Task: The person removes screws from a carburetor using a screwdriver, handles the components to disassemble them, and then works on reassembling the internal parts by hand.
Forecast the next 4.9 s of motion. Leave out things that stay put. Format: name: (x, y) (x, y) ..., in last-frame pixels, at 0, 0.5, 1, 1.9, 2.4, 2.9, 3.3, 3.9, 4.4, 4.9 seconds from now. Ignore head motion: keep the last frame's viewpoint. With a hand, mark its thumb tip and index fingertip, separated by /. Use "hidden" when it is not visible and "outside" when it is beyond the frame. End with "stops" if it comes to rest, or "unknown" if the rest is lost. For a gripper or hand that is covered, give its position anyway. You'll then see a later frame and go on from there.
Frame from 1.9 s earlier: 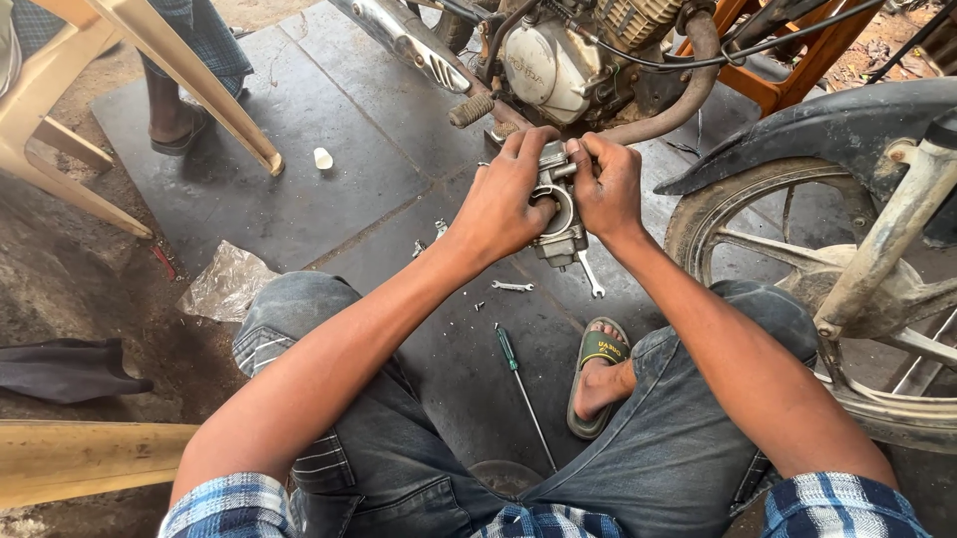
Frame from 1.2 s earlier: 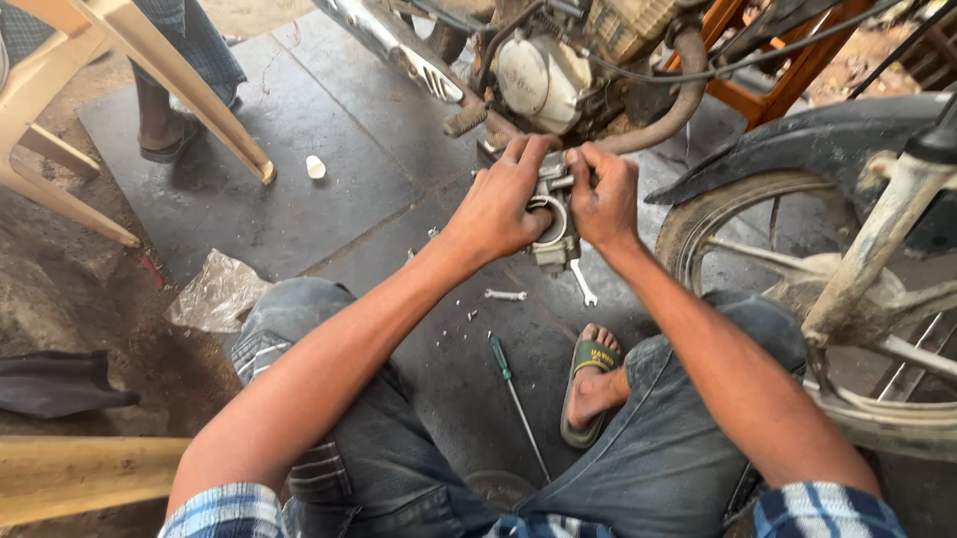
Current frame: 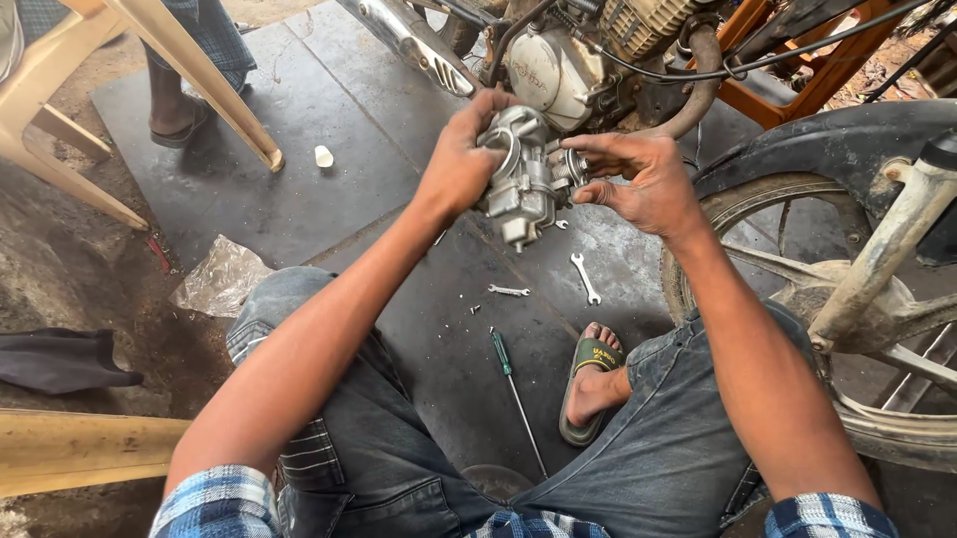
silver metal carburetor: (520, 173) (535, 170) (544, 180) (539, 181) (543, 178) (553, 194) (537, 175) (539, 178) (543, 166) (537, 155)
left hand: (504, 152)/(520, 109) (512, 160)/(508, 100) (524, 168)/(523, 108) (521, 172)/(528, 104) (526, 177)/(530, 91) (540, 193)/(543, 134) (516, 167)/(530, 118) (537, 182)/(537, 110) (518, 170)/(519, 96) (506, 161)/(523, 86)
right hand: (577, 197)/(569, 143) (572, 166)/(577, 131) (576, 166)/(586, 126) (573, 162)/(582, 128) (570, 165)/(579, 135) (578, 162)/(583, 145) (591, 170)/(592, 131) (583, 178)/(595, 141) (577, 159)/(604, 132) (582, 171)/(597, 115)

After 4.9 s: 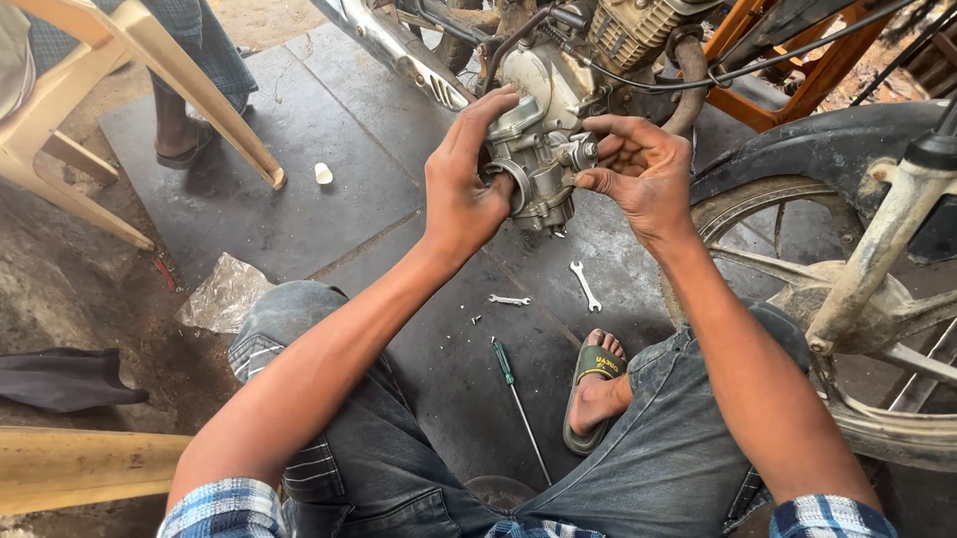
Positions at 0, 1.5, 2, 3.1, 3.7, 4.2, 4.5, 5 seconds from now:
silver metal carburetor: (529, 164) (525, 175) (525, 192) (514, 202) (515, 208) (517, 195) (521, 193) (524, 190)
left hand: (499, 170)/(513, 97) (510, 164)/(502, 110) (507, 193)/(527, 128) (493, 189)/(529, 146) (505, 191)/(534, 162) (493, 176)/(502, 137) (497, 172)/(502, 133) (502, 173)/(505, 126)
right hand: (574, 178)/(588, 123) (578, 196)/(572, 146) (570, 222)/(574, 171) (548, 249)/(590, 207) (550, 252)/(588, 219) (552, 212)/(579, 215) (553, 206)/(577, 214) (551, 199)/(588, 219)

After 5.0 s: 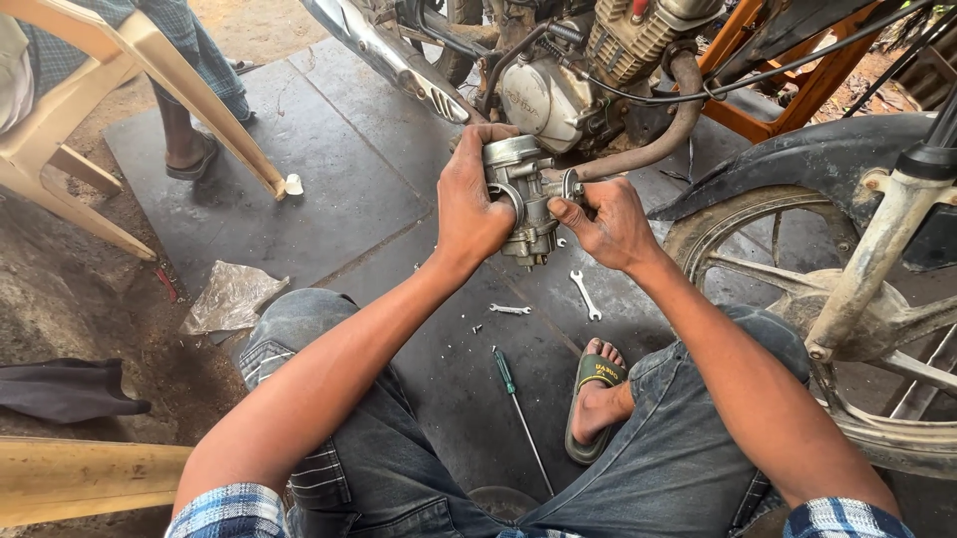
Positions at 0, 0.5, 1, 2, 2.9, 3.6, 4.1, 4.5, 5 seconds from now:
silver metal carburetor: (523, 199) (521, 201) (519, 219) (522, 208) (515, 204) (512, 202) (510, 186) (508, 197) (517, 196)
left hand: (502, 181)/(505, 136) (489, 186)/(508, 144) (497, 208)/(522, 165) (497, 196)/(500, 150) (483, 192)/(489, 153) (486, 189)/(496, 147) (488, 178)/(484, 133) (478, 185)/(488, 138) (490, 183)/(490, 140)
right hand: (550, 208)/(587, 227) (558, 225)/(581, 186) (563, 238)/(572, 197) (567, 184)/(570, 185) (557, 193)/(575, 164) (558, 210)/(568, 157) (558, 189)/(579, 141) (550, 210)/(548, 161) (562, 182)/(582, 148)

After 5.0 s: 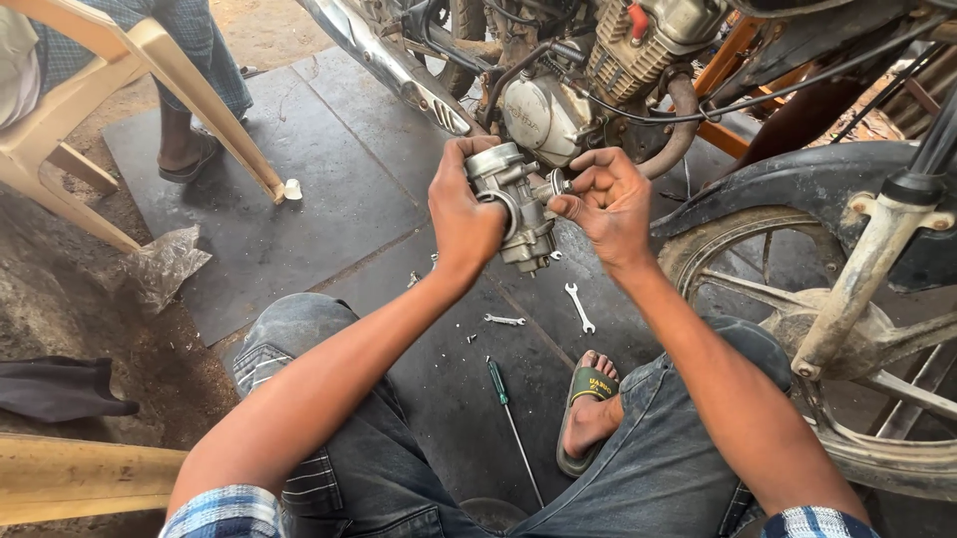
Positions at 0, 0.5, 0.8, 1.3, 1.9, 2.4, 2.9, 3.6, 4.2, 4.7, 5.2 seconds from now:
silver metal carburetor: (513, 206) (507, 192) (517, 208) (513, 189) (465, 204) (476, 244) (480, 248) (524, 257) (480, 200) (511, 196) (519, 211)
left hand: (486, 193)/(487, 151) (481, 182)/(486, 132) (485, 199)/(499, 149) (477, 180)/(482, 143) (431, 200)/(433, 159) (449, 238)/(441, 210) (479, 238)/(461, 203) (536, 240)/(540, 209) (498, 183)/(487, 161) (544, 204)/(516, 149) (548, 218)/(518, 168)
right hand: (557, 193)/(577, 161) (556, 206)/(557, 158) (562, 228)/(570, 177) (603, 133)/(611, 122) (521, 176)/(526, 174) (508, 318)/(505, 325) (527, 230)/(488, 226) (541, 251)/(505, 247) (499, 298)/(497, 305) (480, 270)/(480, 263) (528, 235)/(503, 222)

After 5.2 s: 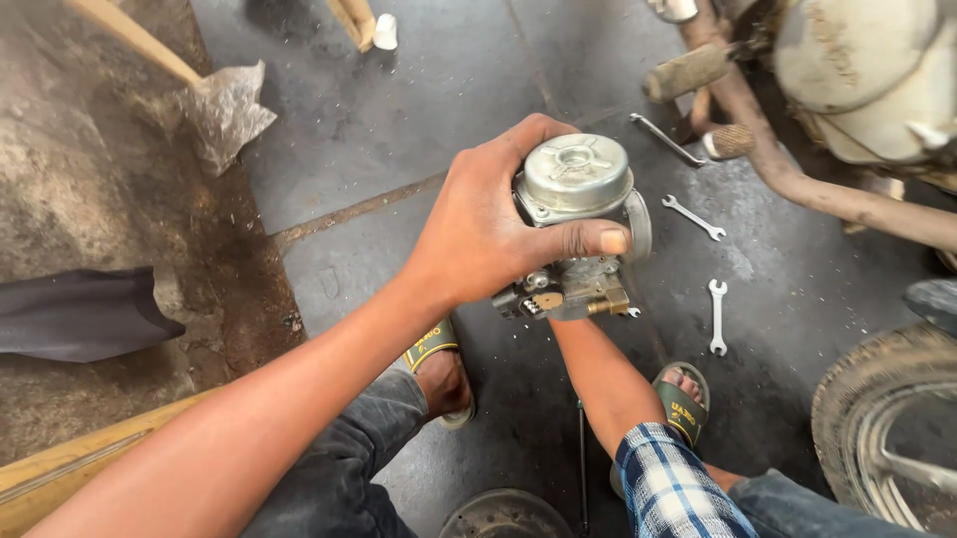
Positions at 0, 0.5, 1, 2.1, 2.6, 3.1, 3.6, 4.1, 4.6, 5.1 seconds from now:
silver metal carburetor: (577, 224) (508, 178) (491, 149) (503, 105) (506, 89) (504, 86) (511, 86) (508, 90) (514, 95) (515, 94)
small metal valve cover with nozzle: hidden (564, 116) (592, 142) (548, 121) (540, 115) (566, 116) (553, 125) (558, 123) (549, 122) (548, 117)
left hand: (620, 248)/(583, 157) (544, 162)/(504, 123) (518, 121)/(483, 104) (532, 87)/(506, 67) (535, 74)/(509, 43) (537, 75)/(506, 39) (553, 81)/(511, 33) (546, 83)/(509, 39) (551, 91)/(514, 47) (553, 91)/(514, 44)
right hand: (572, 201)/(544, 180) (563, 127)/(566, 101) (606, 155)/(609, 121) (560, 142)/(570, 109) (557, 139)/(569, 117) (565, 157)/(594, 125) (542, 163)/(569, 141) (595, 122)/(589, 108) (576, 125)/(571, 105) (575, 119)/(573, 105)

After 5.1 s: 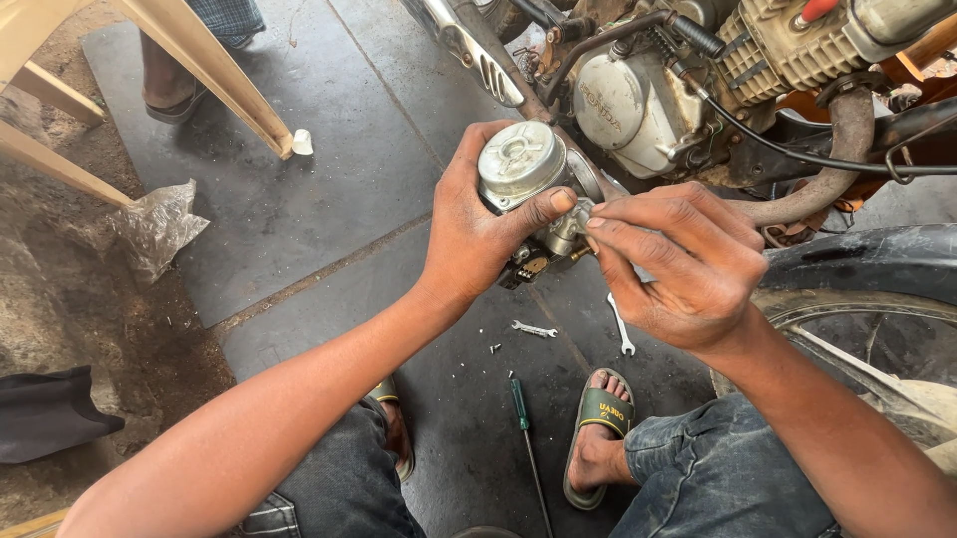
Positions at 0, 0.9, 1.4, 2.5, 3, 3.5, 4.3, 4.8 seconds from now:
silver metal carburetor: (529, 194) (524, 195) (525, 193) (526, 195) (529, 193) (529, 193) (525, 203) (536, 214)
small metal valve cover with nozzle: (567, 229) (616, 197) (570, 234) (562, 235) (578, 235) (569, 230) (556, 246) (562, 261)
left hand: (573, 204)/(528, 137) (568, 199)/(523, 137) (572, 199)/(522, 134) (571, 205)/(523, 130) (577, 209)/(525, 129) (579, 207)/(523, 130) (556, 217)/(528, 137) (567, 238)/(542, 148)
right hand: (594, 229)/(596, 224) (634, 222)/(656, 205) (569, 263)/(595, 257) (577, 271)/(573, 266) (579, 273)/(585, 263) (584, 262)/(585, 256) (561, 286)/(620, 172) (543, 297)/(574, 151)

